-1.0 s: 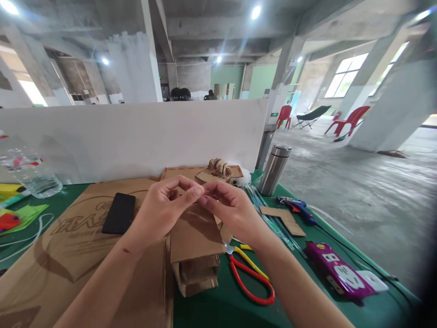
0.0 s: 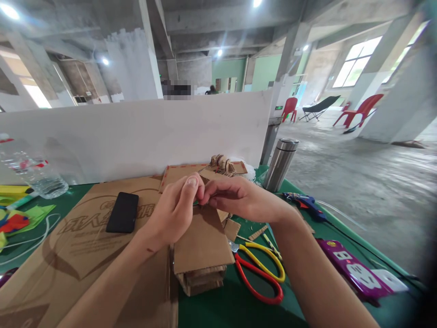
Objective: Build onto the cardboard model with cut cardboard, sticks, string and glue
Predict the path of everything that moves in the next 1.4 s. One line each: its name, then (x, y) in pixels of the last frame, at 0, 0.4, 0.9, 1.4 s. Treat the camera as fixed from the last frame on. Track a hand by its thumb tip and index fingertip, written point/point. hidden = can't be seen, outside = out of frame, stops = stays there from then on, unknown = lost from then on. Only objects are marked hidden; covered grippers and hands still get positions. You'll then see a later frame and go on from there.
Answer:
left hand: (195, 177)/(199, 203) (188, 210)/(197, 210) (187, 215)/(193, 221) (197, 213)/(197, 212)

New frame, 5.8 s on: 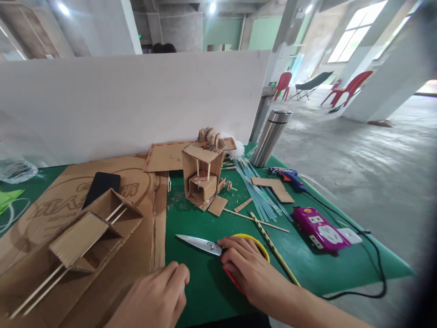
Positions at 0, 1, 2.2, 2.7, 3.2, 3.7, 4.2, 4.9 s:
cardboard model with pulley wheels: (203, 171) (203, 171) (203, 171) (203, 171) (203, 171) (186, 151) (169, 137) (171, 165)
narrow cardboard strip: (243, 205) (242, 194) (248, 156) hidden hidden hidden hidden hidden
small cardboard square: (217, 206) (217, 206) (217, 206) (217, 206) (217, 206) (217, 205) (224, 195) (219, 197)
left hand: (168, 279)/(186, 283) (194, 230)/(197, 230) (187, 227)/(196, 230) (185, 224)/(195, 228) (201, 201)/(179, 175) (196, 168)/(166, 144) (184, 157)/(147, 130) (185, 185)/(151, 160)
right hand: (229, 260)/(223, 267) (255, 195)/(252, 198) (254, 162)/(255, 165) (240, 180)/(241, 180) (233, 193)/(233, 191) (224, 197)/(226, 194) (222, 205)/(223, 188) (220, 204)/(219, 204)

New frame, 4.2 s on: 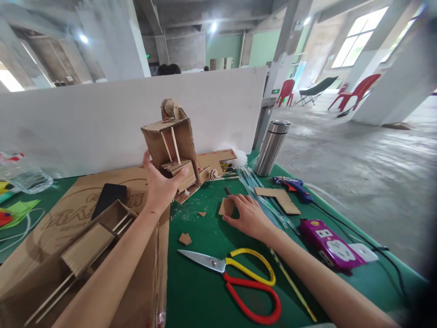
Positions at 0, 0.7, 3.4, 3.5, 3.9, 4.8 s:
cardboard model with pulley wheels: (172, 152) (174, 178) (190, 190) (191, 190) (194, 191) (190, 191)
small cardboard square: (227, 207) (222, 209) (218, 210) stops
left hand: (186, 170)/(152, 146) (188, 197)/(156, 173) (188, 214)/(172, 194) (189, 214)/(172, 194) (193, 212)/(180, 195) (195, 230)/(199, 221)
right hand: (225, 217)/(226, 199) (223, 216)/(222, 215) (249, 211)/(243, 215) (231, 219)/(225, 221) (207, 209)/(205, 222) (221, 206)/(216, 207)

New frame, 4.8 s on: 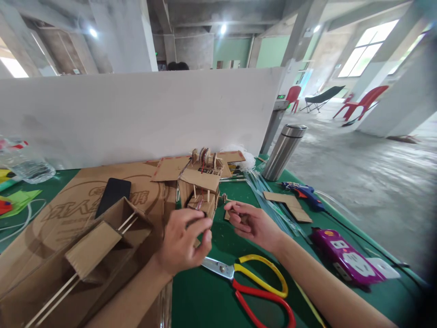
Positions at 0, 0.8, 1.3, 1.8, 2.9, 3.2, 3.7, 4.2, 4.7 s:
left hand: (205, 231)/(212, 223) (222, 240)/(218, 251) (224, 238)/(221, 244) (227, 246)/(225, 231) (227, 245)/(231, 244) (227, 249)/(227, 250) (206, 218)/(204, 226) (208, 220)/(207, 230) (225, 247)/(225, 253)
right hand: (233, 208)/(227, 208) (230, 214)/(224, 217) (239, 200)/(237, 202) (227, 211)/(223, 216) (212, 186)/(218, 194) (221, 215)/(226, 223) (249, 221)/(246, 227) (248, 218)/(247, 224) (233, 252)/(228, 258)

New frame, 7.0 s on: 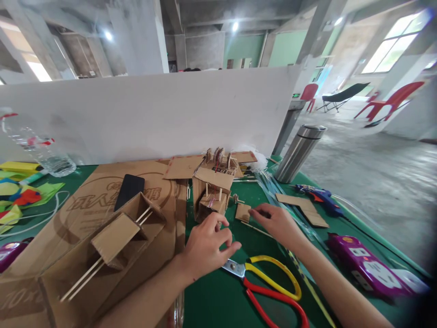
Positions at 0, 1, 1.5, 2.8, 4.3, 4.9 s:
long cardboard shaft with stick rails: (109, 251) (139, 290) outside (233, 283) (249, 274) (251, 271)
right hand: (250, 210)/(251, 218) (247, 213)/(246, 225) outside/(238, 224) outside/(291, 232) (280, 281)/(231, 221) (278, 273)/(237, 212)

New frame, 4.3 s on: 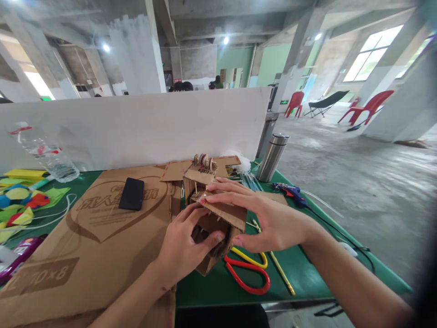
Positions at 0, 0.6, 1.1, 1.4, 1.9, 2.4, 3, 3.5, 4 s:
long cardboard shaft with stick rails: (215, 232) (217, 230) (215, 224) (222, 232) (218, 243) (197, 236) (189, 228) (193, 237) (201, 242)
scissors with red and yellow handles: (244, 268) (244, 268) (244, 268) (244, 268) (244, 268) (244, 268) (244, 268) (235, 239) (240, 244)
left hand: (217, 230)/(213, 210) (221, 229)/(212, 205) (220, 233)/(208, 201) (214, 269)/(203, 202) (182, 281)/(168, 207) (167, 201)/(185, 195) (177, 216)/(182, 196) (190, 270)/(192, 221) (204, 277)/(197, 226)
right hand: (233, 235)/(204, 200) (233, 231)/(208, 195) (237, 207)/(235, 182) (254, 191)/(248, 180) (270, 238)/(250, 234) (192, 290)/(186, 288) (225, 275)/(230, 253) (248, 248)/(243, 242) (239, 245)/(241, 240)

